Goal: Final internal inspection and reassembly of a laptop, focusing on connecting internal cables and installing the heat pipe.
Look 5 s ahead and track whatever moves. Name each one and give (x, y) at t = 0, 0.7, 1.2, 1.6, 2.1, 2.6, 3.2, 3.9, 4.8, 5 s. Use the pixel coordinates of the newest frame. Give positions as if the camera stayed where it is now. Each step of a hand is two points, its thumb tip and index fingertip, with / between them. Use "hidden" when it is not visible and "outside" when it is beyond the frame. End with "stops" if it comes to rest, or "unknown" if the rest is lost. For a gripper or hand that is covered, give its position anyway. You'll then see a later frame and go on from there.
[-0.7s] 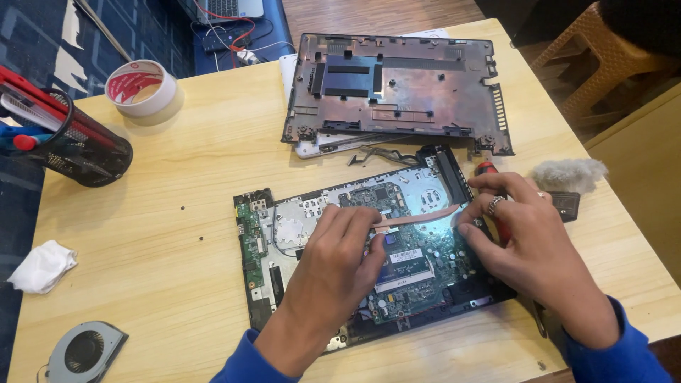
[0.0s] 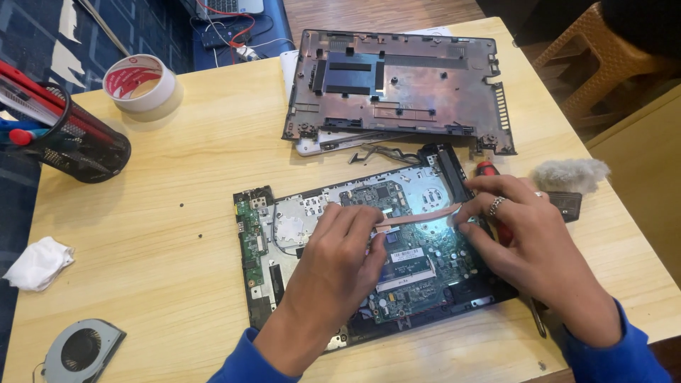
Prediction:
copper heat pipe with black heatsink: (418, 218) (420, 220) (420, 219) (421, 219) (421, 218) (422, 218) (420, 214) (422, 218) (429, 234) (429, 233)
left hand: (380, 236)/(382, 223) (380, 236)/(382, 222) (380, 236)/(382, 224) (381, 235)/(382, 225) (380, 236)/(382, 224) (381, 236)/(383, 223) (382, 234)/(383, 226) (382, 238)/(383, 226) (394, 252)/(390, 242) (393, 253)/(391, 244)
right hand: (464, 227)/(458, 225) (461, 232)/(471, 232) (473, 227)/(474, 229) (491, 234)/(461, 223) (484, 228)/(462, 220) (475, 242)/(459, 233) (470, 256)/(460, 242) (484, 250)/(472, 245) (458, 190)/(472, 174) (460, 192)/(468, 174)

